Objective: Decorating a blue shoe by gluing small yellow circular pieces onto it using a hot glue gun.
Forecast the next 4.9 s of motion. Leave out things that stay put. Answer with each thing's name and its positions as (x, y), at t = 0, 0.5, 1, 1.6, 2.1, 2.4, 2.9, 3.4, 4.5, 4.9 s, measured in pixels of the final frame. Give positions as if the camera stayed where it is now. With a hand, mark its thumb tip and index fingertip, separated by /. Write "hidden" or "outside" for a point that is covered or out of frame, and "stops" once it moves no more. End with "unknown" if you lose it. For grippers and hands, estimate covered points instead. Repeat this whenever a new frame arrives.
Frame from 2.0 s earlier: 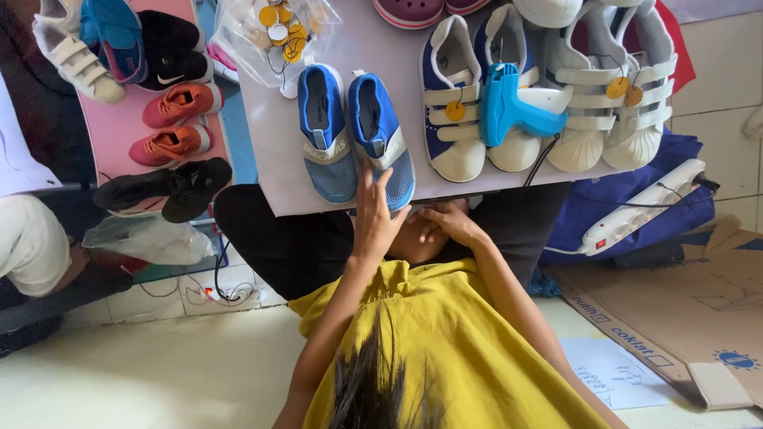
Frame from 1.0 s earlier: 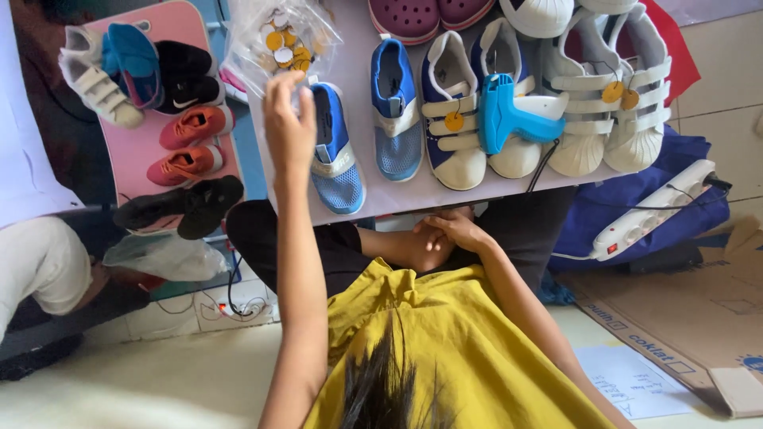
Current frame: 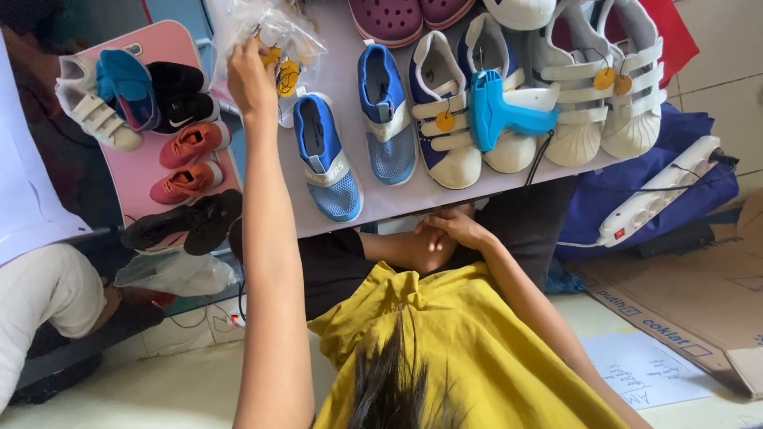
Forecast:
yellow round tag: hidden (257, 51) (306, 137) (345, 171) (359, 182) (364, 186) (365, 192) (362, 187) (366, 182) (369, 185)
turquoise glue gun: (501, 111) (501, 111) (501, 111) (501, 111) (501, 111) (501, 111) (493, 101) (492, 132) (401, 222) (402, 223)
left hand: (267, 64)/(263, 51) (258, 60)/(255, 46) (308, 135)/(293, 127) (345, 180)/(338, 155) (355, 187)/(353, 181) (361, 189)/(361, 185) (364, 197)/(355, 190) (354, 194)/(352, 178) (361, 183)/(362, 171) (365, 185)/(367, 179)
right hand: (426, 219)/(421, 232) (429, 218)/(423, 231) (427, 214)/(422, 215) (430, 211)/(425, 207) (426, 213)/(421, 211) (451, 190)/(442, 184) (508, 141)/(502, 86) (490, 154)/(504, 114) (393, 240)/(395, 216) (393, 235)/(394, 215)

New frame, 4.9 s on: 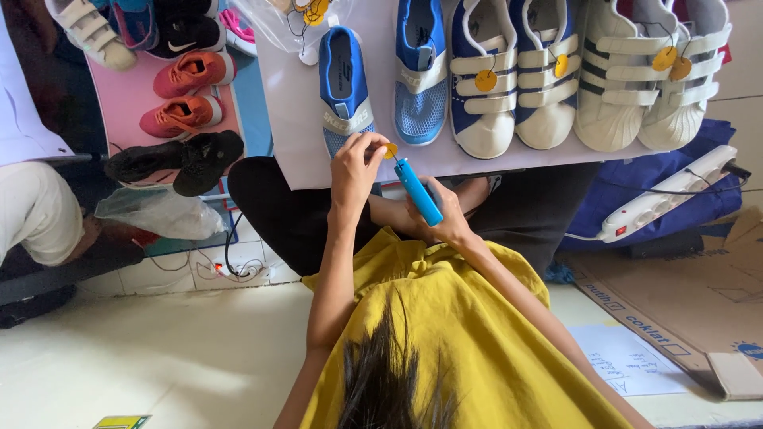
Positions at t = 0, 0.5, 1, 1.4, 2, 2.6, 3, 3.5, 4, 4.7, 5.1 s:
yellow round tag: (389, 150) (391, 150) (428, 123) (453, 94) (436, 82) (440, 82) (439, 84) (437, 85) (434, 85) hidden hidden
turquoise glue gun: (418, 193) (417, 194) (443, 172) (470, 147) (487, 115) (477, 119) (476, 115) (462, 111) (454, 106) (465, 105) (467, 113)
left hand: (385, 150)/(387, 144) (386, 151)/(388, 146) (422, 120)/(425, 117) (447, 95)/(451, 88) (431, 80)/(433, 71) (434, 82)/(438, 73) (436, 83)/(439, 73) (432, 83)/(433, 73) (430, 82)/(431, 78) (438, 85)/(439, 81) (445, 84)/(439, 84)
right hand: (405, 206)/(409, 186) (403, 203)/(408, 183) (452, 187)/(451, 155) (472, 174)/(477, 131) (461, 138)/(471, 109) (456, 144)/(457, 130) (452, 141)/(458, 129) (450, 136)/(456, 132) (441, 128)/(451, 128) (448, 123)/(454, 122) (450, 134)/(458, 133)

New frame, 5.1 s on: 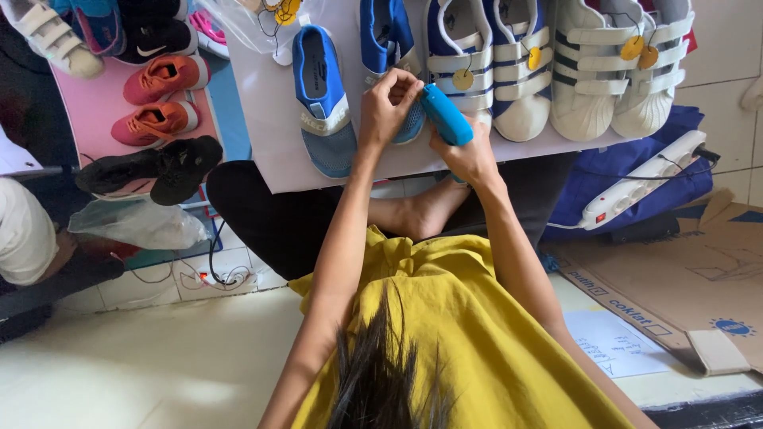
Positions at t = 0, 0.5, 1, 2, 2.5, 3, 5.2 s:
yellow round tag: hidden (421, 85) (417, 84) (383, 137) (354, 160) (405, 158) (474, 148)
turquoise glue gun: (446, 114) (445, 116) (449, 126) (558, 58) (542, 25) (542, 35) (542, 35)
left hand: (423, 85)/(417, 86) (419, 82)/(413, 89) (413, 76)/(407, 84) (381, 132)/(375, 137) (346, 157)/(340, 167) (402, 154)/(387, 165) unknown
right hand: (430, 135)/(438, 134) (428, 137)/(436, 133) (429, 144)/(435, 135) (538, 76)/(566, 46) (519, 71)/(575, 13) (401, 165)/(408, 173) (471, 149)/(463, 145)

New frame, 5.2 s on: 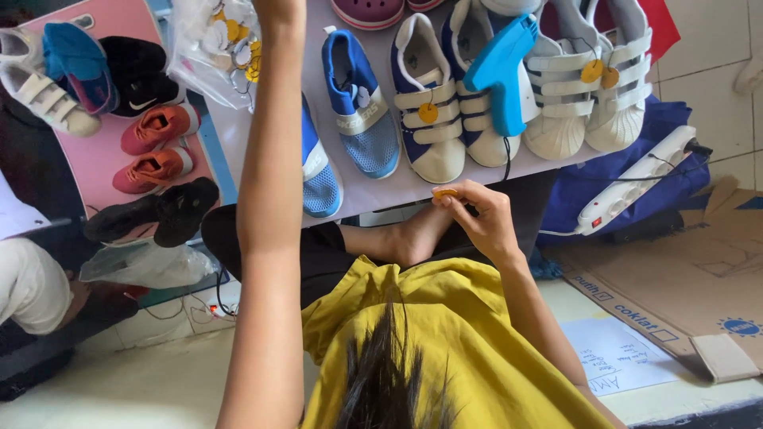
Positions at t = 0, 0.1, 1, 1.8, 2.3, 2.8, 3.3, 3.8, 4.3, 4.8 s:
yellow round tag: (445, 193) (440, 192) (384, 250) (402, 243) (392, 234) (374, 229) (375, 230) (380, 235) (387, 237) (396, 231)
thin black string: hidden hidden hidden hidden hidden (397, 234) (402, 234) (384, 259) (385, 268) (394, 256)
right hand: (442, 194)/(434, 190) (439, 195)/(430, 190) (377, 258)/(374, 252) (395, 247)/(394, 242) (407, 246)/(400, 231) (436, 229)/(428, 213) (449, 214)/(437, 187) (404, 228)/(394, 227) (396, 235)/(391, 242) (409, 229)/(402, 233)

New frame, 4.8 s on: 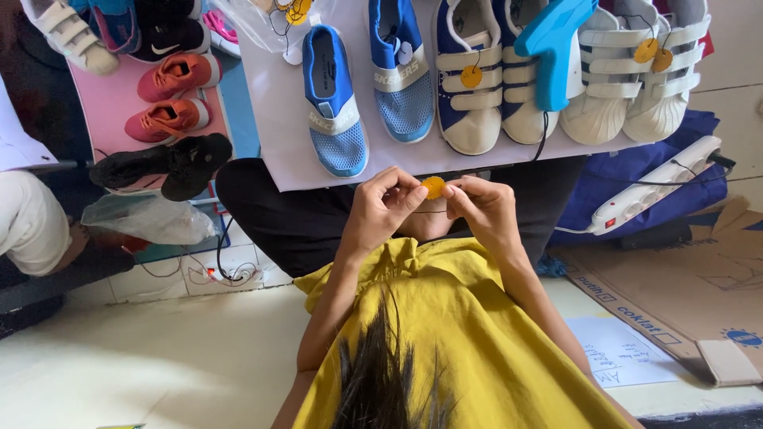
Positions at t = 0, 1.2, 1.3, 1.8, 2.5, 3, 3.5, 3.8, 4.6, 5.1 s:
yellow round tag: (433, 187) (417, 193) (418, 192) (403, 207) (434, 194) (442, 193) (430, 191) (435, 182) (455, 181) (462, 182)
left hand: (427, 190)/(422, 193) (413, 197)/(406, 200) (411, 197)/(405, 201) (387, 213)/(382, 215) (417, 198)/(409, 198) (442, 193)/(433, 193) (429, 192)/(423, 198) (441, 188)/(429, 191) (456, 185)/(446, 190) (463, 188)/(456, 192)
right hand: (445, 188)/(437, 192) (431, 195)/(426, 193) (433, 196)/(429, 196) (432, 212)/(427, 210) (460, 204)/(453, 202) (451, 200)/(446, 198) (439, 198)/(434, 199) (444, 188)/(441, 190) (465, 182)/(455, 180) (465, 184)/(462, 185)

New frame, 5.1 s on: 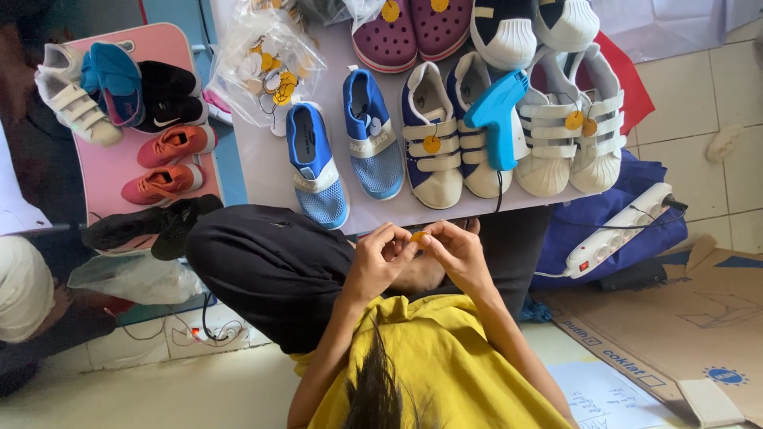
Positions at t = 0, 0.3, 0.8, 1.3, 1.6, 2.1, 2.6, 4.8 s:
yellow round tag: (418, 237) (418, 240) (421, 244) (431, 238) (430, 241) (433, 240) (434, 240) (423, 283)
right hand: (423, 238)/(420, 240) (423, 243)/(421, 241) (426, 242)/(425, 246) (439, 235)/(432, 243) (440, 238)/(435, 241) (444, 234)/(440, 237) (444, 234)/(441, 237) (433, 280)/(427, 282)

